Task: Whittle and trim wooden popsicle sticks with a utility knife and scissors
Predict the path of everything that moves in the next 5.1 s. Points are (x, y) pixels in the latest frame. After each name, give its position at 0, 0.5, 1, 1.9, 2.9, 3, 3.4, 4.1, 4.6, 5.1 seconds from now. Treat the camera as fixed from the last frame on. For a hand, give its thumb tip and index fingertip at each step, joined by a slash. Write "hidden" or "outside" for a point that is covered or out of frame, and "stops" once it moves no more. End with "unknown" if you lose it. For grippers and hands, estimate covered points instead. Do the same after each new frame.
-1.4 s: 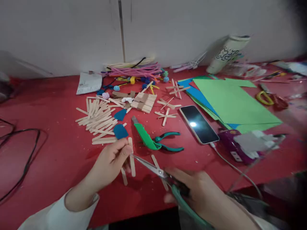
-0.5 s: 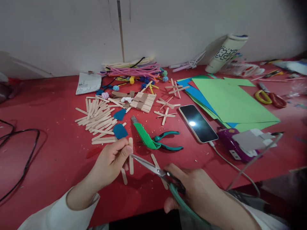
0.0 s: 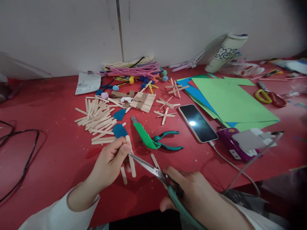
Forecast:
grey-green handled scissors: (166, 179) (166, 179) (166, 179) (184, 129) (163, 123) stops
green utility knife: (144, 134) (144, 134) (144, 134) (144, 134) (150, 123) (147, 123) (159, 118) (143, 134) stops
wooden popsicle stick: (131, 156) (131, 156) (132, 156) (126, 147) (128, 144) (129, 143) (129, 134) (124, 131) stops
teal-handled pliers: (160, 141) (160, 141) (160, 141) (160, 141) (157, 145) (155, 146) stops
left hand: (131, 143)/(127, 158) (131, 144)/(126, 159) (132, 142)/(127, 157) (124, 139)/(124, 147) (129, 142)/(129, 142) (130, 143)/(131, 142) (130, 136)/(128, 141) (127, 133)/(125, 136) (124, 133)/(121, 139) (124, 133)/(121, 139)
right hand: (160, 201)/(163, 185) (159, 198)/(163, 182) (160, 205)/(161, 181) (188, 135)/(187, 124) (152, 127)/(149, 121) (148, 130)/(145, 122) (161, 122)/(153, 115) (149, 140)/(140, 131) (152, 141)/(141, 132) (149, 143)/(140, 132)

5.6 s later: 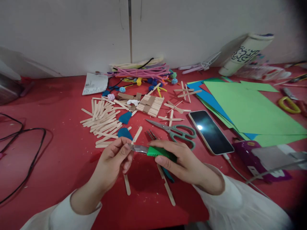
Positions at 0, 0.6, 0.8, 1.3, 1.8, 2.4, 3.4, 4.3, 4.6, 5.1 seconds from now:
left hand: (133, 144)/(129, 147) (134, 146)/(127, 152) (136, 147)/(128, 152) (135, 146)/(128, 151) (139, 147)/(128, 153) (138, 146)/(128, 153) (136, 143)/(131, 149) (136, 142)/(130, 150) (134, 141)/(131, 141) (139, 148)/(132, 148)
right hand: (157, 158)/(149, 146) (157, 160)/(149, 145) (155, 157)/(150, 143) (156, 157)/(149, 144) (157, 157)/(150, 142) (157, 157)/(150, 143) (161, 150)/(150, 144) (159, 150)/(169, 167) (160, 149)/(151, 147) (160, 155)/(151, 142)

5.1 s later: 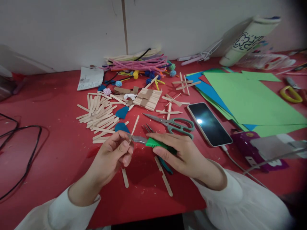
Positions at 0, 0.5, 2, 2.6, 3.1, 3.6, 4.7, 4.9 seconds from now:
right hand: (156, 148)/(147, 136) (155, 150)/(147, 138) (155, 149)/(146, 137) (156, 149)/(146, 138) (155, 149)/(145, 137) (153, 149)/(147, 133) (154, 149)/(143, 145) (152, 149)/(145, 138)

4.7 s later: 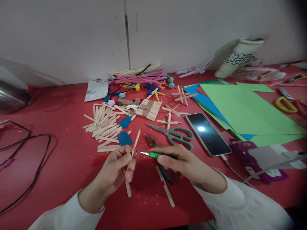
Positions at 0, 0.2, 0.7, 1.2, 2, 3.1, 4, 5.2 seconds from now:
green utility knife: (157, 156) (156, 155) (154, 153) (157, 150) (156, 150) (156, 151) (155, 153) (154, 152)
wooden popsicle stick: (134, 148) (133, 147) (133, 145) (133, 142) (135, 142) (133, 142) stops
left hand: (134, 153)/(130, 156) (134, 151)/(129, 156) (134, 152)/(129, 156) (134, 148)/(130, 151) (132, 148)/(135, 146) (132, 148)/(132, 152) (132, 147)/(134, 145) (132, 147)/(132, 149)
right hand: (155, 158)/(145, 154) (154, 158)/(147, 147) (155, 158)/(149, 143) (159, 152)/(150, 147) (160, 153)/(151, 146) (160, 154)/(153, 148) (157, 156)/(153, 156) (154, 157)/(151, 144)

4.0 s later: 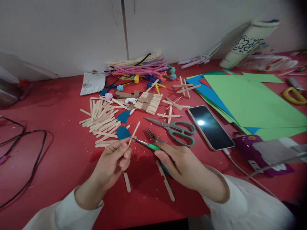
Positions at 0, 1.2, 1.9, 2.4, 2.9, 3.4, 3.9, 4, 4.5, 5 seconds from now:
left hand: (131, 142)/(133, 141) (130, 143)/(130, 145) (129, 141)/(132, 140) (130, 141)/(131, 141) (131, 143)/(133, 141) (131, 144)/(133, 144) (131, 142)/(132, 142) (131, 142)/(130, 144) (131, 146)/(134, 148) (124, 144)/(129, 139)
right hand: (157, 152)/(152, 151) (154, 153)/(150, 139) (157, 147)/(149, 142) (156, 153)/(149, 141) (157, 153)/(149, 143) (156, 156)/(150, 144) (160, 146)/(157, 157) (160, 148)/(157, 155) (158, 149)/(153, 148) (156, 150)/(152, 152)

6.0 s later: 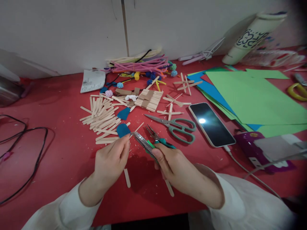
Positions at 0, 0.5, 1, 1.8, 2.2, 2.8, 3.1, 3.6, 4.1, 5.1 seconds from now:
right hand: (153, 148)/(156, 163) (154, 150)/(153, 161) (153, 154)/(151, 147) (153, 155)/(151, 142) (155, 158)/(152, 141) (156, 152)/(152, 139) (156, 149)/(153, 140) (154, 152)/(150, 141) (154, 151)/(153, 139) (154, 150)/(158, 166)

